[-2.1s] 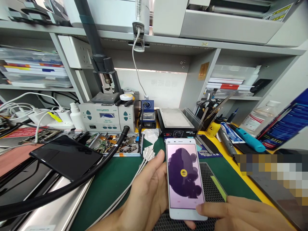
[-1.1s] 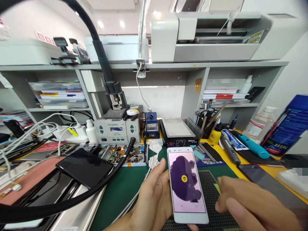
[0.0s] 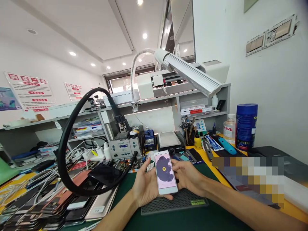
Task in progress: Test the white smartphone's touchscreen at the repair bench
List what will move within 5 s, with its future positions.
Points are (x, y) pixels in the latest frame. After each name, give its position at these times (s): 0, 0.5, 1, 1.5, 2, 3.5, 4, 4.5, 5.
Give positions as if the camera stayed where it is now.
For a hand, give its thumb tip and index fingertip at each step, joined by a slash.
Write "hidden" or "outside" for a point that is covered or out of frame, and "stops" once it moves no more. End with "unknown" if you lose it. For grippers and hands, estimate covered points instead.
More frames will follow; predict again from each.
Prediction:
left hand: (151, 157)/(172, 163) (150, 157)/(170, 163) (148, 158)/(168, 166) (148, 158)/(168, 166) (149, 158)/(169, 164) (150, 159)/(170, 168) (151, 160)/(169, 167) (156, 164)/(170, 171) (160, 179)/(170, 167)
right hand: (171, 167)/(163, 163) (169, 169)/(161, 163) (166, 166)/(159, 161) (166, 165)/(159, 161) (167, 168)/(159, 161) (167, 190)/(160, 167) (165, 192)/(158, 167) (168, 183)/(161, 164) (168, 179)/(161, 158)

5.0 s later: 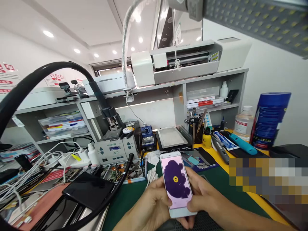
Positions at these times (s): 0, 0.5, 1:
white smartphone: (177, 183) (179, 191) (180, 191)
right hand: (188, 209)/(169, 168) (185, 168)/(177, 186) (188, 162)/(173, 180)

